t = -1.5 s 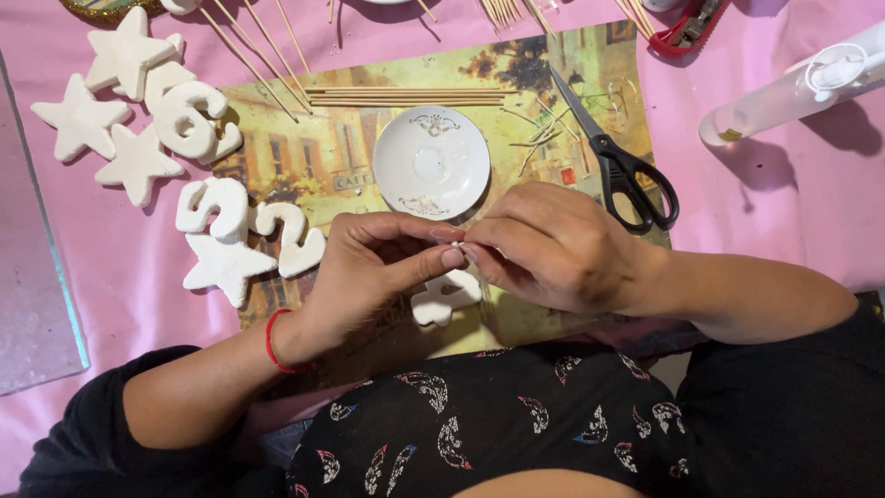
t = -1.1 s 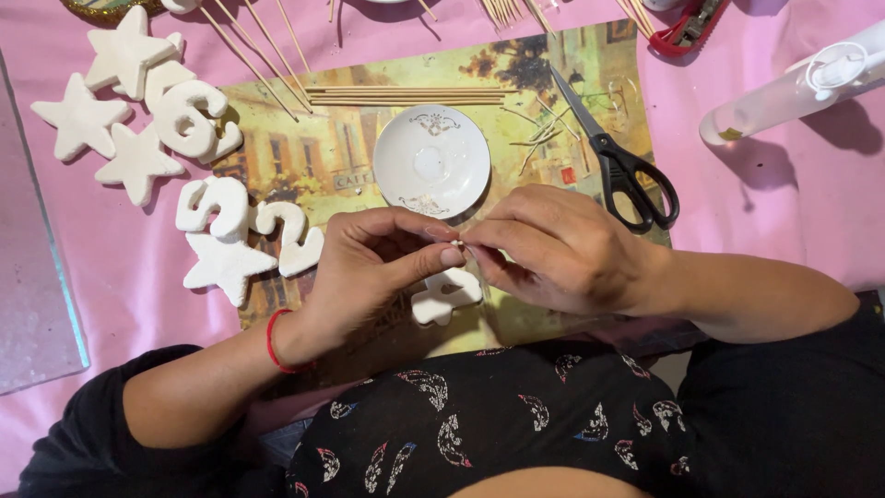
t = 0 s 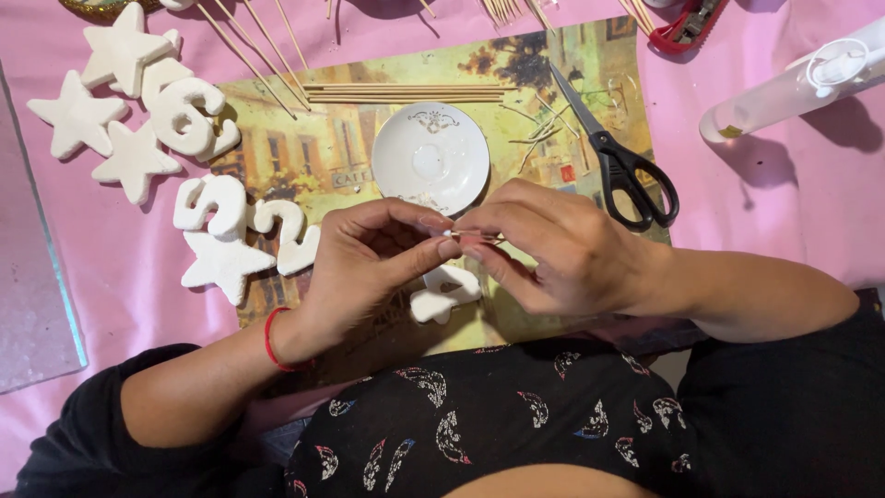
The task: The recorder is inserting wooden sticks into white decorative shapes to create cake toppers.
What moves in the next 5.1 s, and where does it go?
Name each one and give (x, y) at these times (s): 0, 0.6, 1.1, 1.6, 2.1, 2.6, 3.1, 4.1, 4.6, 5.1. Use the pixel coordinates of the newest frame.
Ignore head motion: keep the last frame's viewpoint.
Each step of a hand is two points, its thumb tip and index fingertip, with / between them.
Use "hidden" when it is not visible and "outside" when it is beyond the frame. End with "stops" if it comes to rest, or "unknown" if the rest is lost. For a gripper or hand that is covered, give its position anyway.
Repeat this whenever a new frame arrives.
short wooden stick with white tip: (473, 235) (460, 242) (463, 237) (457, 230) (449, 230) (447, 225) (449, 162) (451, 172) (456, 178) (462, 185)
small white decorative shape: hidden hidden (393, 258) (393, 258) (393, 258) (393, 258) (393, 258) (393, 258) (393, 266) (432, 262)
left hand: (446, 251)/(450, 232) (448, 258)/(452, 240) (449, 256)/(450, 233) (438, 239)/(439, 236) (445, 236)/(448, 236) (438, 228)/(441, 234) (388, 195)/(413, 226) (398, 276)/(381, 248) (398, 277)/(386, 250) (448, 275)/(442, 249)
right hand: (470, 246)/(467, 231) (472, 244)/(466, 239) (468, 239)/(464, 234) (466, 238)/(456, 222) (452, 230)/(449, 227) (456, 220)/(452, 223) (452, 156)/(455, 154) (454, 163)/(457, 162) (445, 155)/(456, 164) (466, 181)/(464, 181)

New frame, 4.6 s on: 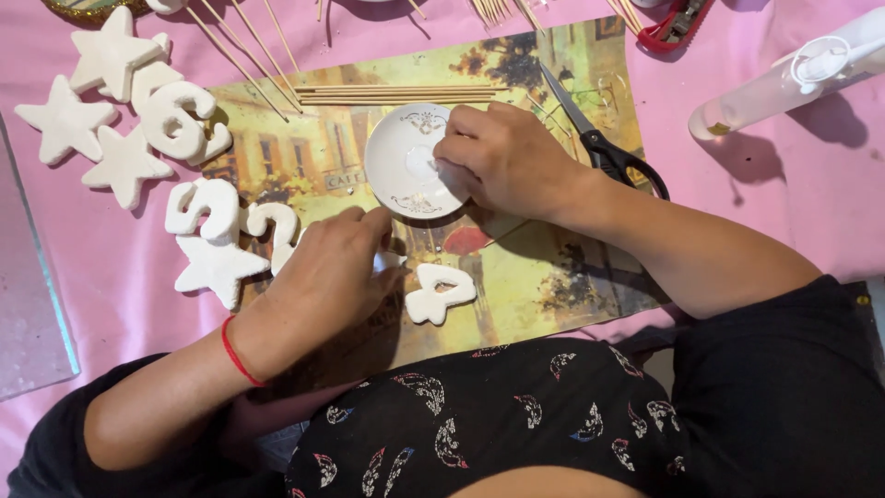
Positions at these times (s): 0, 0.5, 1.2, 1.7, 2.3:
short wooden stick with white tip: (451, 175) (457, 181) (465, 121) (481, 187) (474, 217)
white number 4 shape: (438, 293) (438, 293) (438, 293) (434, 252) (426, 215)
small white decorative shape: (387, 260) (422, 252) hidden hidden hidden
left hand: (395, 275)/(383, 248) (445, 271)/(438, 246) (446, 279)/(438, 255) (462, 263)/(468, 239) (440, 233)/(437, 208)
right hand: (441, 152)/(452, 161) (461, 177)/(459, 177) (469, 123)/(466, 116) (480, 188)/(484, 189) (489, 221)/(485, 217)

